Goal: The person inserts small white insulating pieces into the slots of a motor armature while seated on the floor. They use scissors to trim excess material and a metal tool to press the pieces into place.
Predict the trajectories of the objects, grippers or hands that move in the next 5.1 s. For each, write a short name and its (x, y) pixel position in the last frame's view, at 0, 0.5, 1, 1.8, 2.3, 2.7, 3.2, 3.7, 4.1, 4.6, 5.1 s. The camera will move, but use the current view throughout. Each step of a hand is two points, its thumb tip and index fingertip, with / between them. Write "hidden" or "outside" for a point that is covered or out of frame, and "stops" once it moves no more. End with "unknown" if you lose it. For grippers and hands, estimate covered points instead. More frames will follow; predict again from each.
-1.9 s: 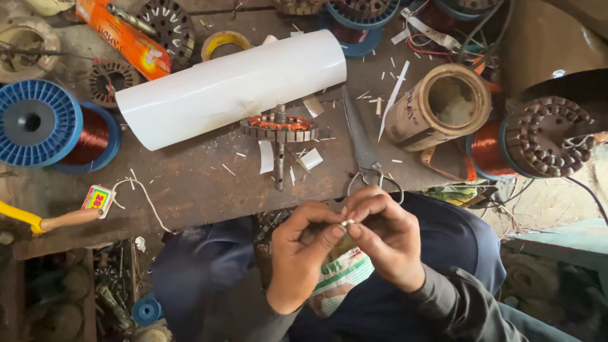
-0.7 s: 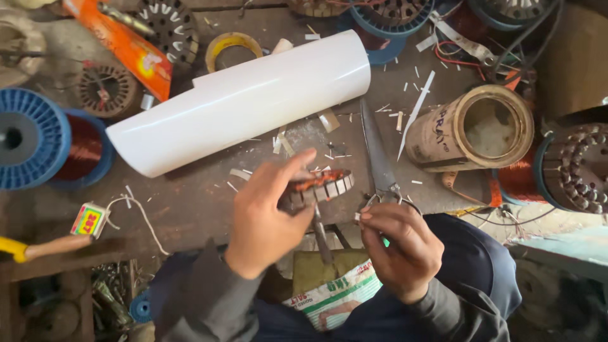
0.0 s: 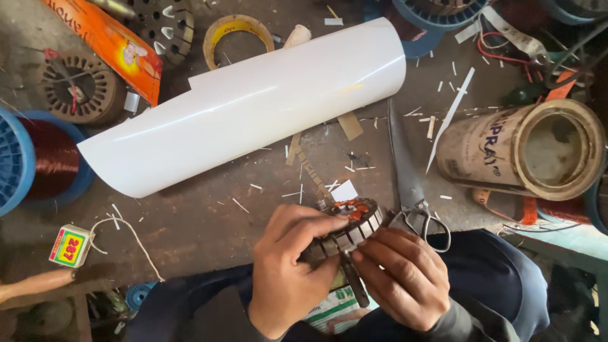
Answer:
small white insulating piece: (350, 250) hidden hidden hidden hidden hidden hidden hidden (353, 225) (350, 233) hidden
left hand: (332, 251)/(341, 219) (343, 261)/(339, 223) (347, 267)/(341, 226) (348, 266)/(341, 228) (346, 264)/(345, 224) (345, 266)/(344, 225) (346, 265)/(348, 222) (346, 245)/(346, 203) (354, 242)/(336, 197) (355, 244)/(339, 207) (353, 242)/(342, 208)
right hand: (356, 257)/(360, 250) (355, 266)/(361, 259) (364, 271)/(364, 261) (359, 271)/(367, 256) (359, 259)/(367, 254) (367, 262)/(369, 254) (370, 259)/(363, 246) (363, 240)/(364, 234) (364, 239)/(377, 200) (359, 237)/(363, 198) (358, 235)/(366, 200)

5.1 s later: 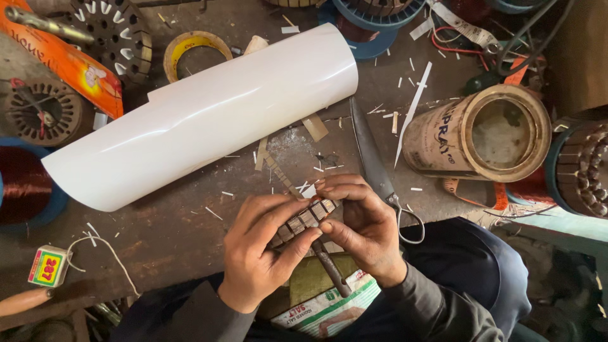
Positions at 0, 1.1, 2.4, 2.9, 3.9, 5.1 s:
copper-wound motor armature with shaft: (303, 221) (297, 224) (302, 236) (297, 239) (299, 235) (305, 213)
left hand: (318, 233)/(303, 203) (313, 239)/(303, 203) (286, 267)/(277, 232) (285, 272)/(280, 248) (292, 266)/(285, 256) (300, 233)/(305, 194)
right hand: (324, 228)/(328, 194) (314, 230)/(324, 201) (318, 276)/(322, 257) (320, 275)/(327, 265) (326, 272)/(334, 262) (329, 228)/(322, 220)

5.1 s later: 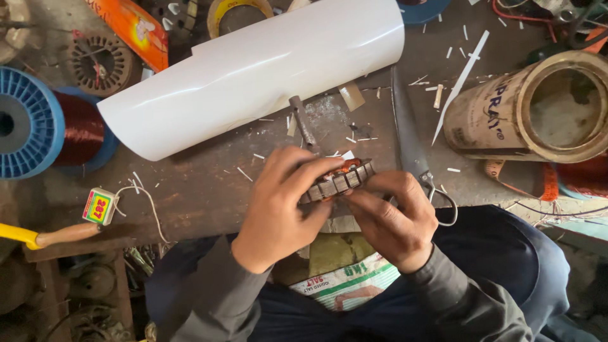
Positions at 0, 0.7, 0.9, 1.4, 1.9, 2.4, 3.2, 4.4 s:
copper-wound motor armature with shaft: (334, 181) (333, 172) (331, 171) (327, 169) (326, 165) (325, 163) (325, 167) (328, 153)
large metal scissors: (414, 157) (414, 157) (414, 157) (414, 157) (414, 157) (414, 157) (412, 150) (475, 200)
left hand: (327, 201)/(337, 161) (332, 186)/(339, 150) (331, 184)/(341, 148) (333, 180)/(329, 137) (330, 176)/(318, 150) (332, 172)/(315, 150) (342, 184)/(324, 152) (341, 170)/(335, 139)
right hand: (357, 201)/(351, 190) (355, 181)/(352, 178) (356, 177)/(354, 177) (353, 177)/(350, 174) (348, 175)/(345, 172) (349, 177)/(342, 168) (405, 151)/(427, 126) (433, 183)/(417, 180)

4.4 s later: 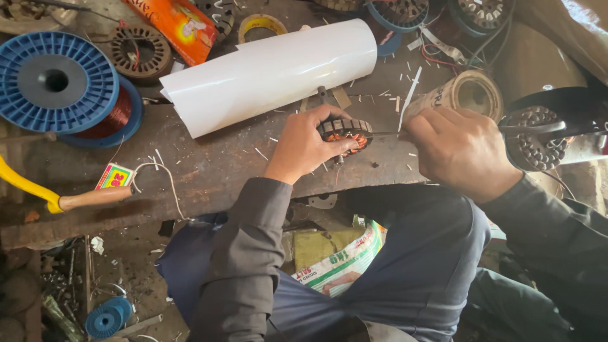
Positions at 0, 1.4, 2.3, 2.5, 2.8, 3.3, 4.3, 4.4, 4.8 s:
copper-wound motor armature with shaft: (343, 132) (347, 137) (351, 141) stops
large metal scissors: (456, 133) (433, 193) (430, 199) (427, 199) (424, 199) (420, 196) (433, 203) (434, 203) (449, 187)
right hand: (424, 137)/(417, 133) (405, 192)/(389, 160) (400, 203)/(384, 157) (396, 199)/(384, 155) (392, 201)/(384, 155) (384, 205)/(384, 155) (398, 205)/(387, 158) (398, 205)/(389, 159) (419, 189)/(392, 149)

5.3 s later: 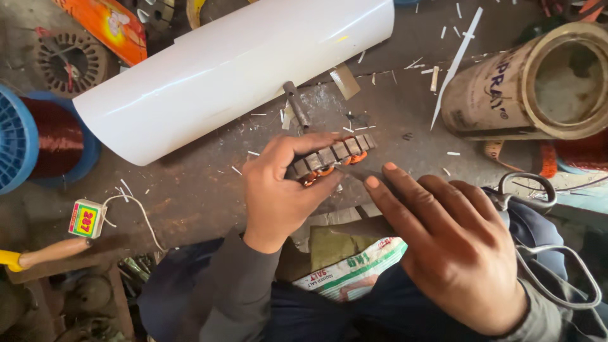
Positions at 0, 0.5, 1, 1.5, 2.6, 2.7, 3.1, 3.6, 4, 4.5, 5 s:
copper-wound motor armature with shaft: (330, 158) (334, 166) (342, 176) (352, 178) (365, 180) (366, 180) (368, 179) (370, 177) (367, 174) (361, 179) (366, 189)
large metal scissors: (461, 223) (458, 218) (462, 224) (491, 236) (509, 239) (512, 242) (511, 240) (514, 241) (542, 244) (517, 235) (533, 248)
left hand: (340, 168)/(326, 138) (342, 179)/(336, 150) (352, 195)/(349, 166) (371, 186)/(361, 165) (389, 203)/(384, 170) (389, 203)/(385, 170) (387, 200)/(386, 170) (384, 194)/(391, 168) (384, 186)/(380, 164) (379, 197)/(378, 169) (384, 207)/(394, 182)
right hand: (417, 235)/(378, 177) (434, 229)/(384, 181) (433, 243)/(382, 196) (473, 243)/(435, 198) (478, 245)/(448, 197) (485, 244)/(454, 198) (479, 240)/(448, 200) (487, 237)/(456, 199) (497, 218)/(493, 209) (482, 222)/(471, 207) (491, 235)/(471, 214)

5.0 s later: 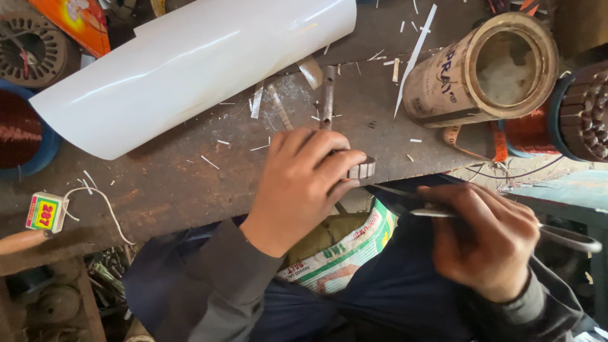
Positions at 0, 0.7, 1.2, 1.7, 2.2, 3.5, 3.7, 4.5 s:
large metal scissors: (485, 214) (487, 214) (475, 206) (473, 203) (470, 204) (474, 191) (473, 192) (466, 197)
right hand: (449, 206)/(430, 187) (446, 201)/(439, 190) (434, 194)/(423, 182) (442, 197)/(420, 175) (443, 196)/(419, 171) (434, 193)/(419, 177) (434, 198)/(420, 179) (431, 206)/(418, 179)

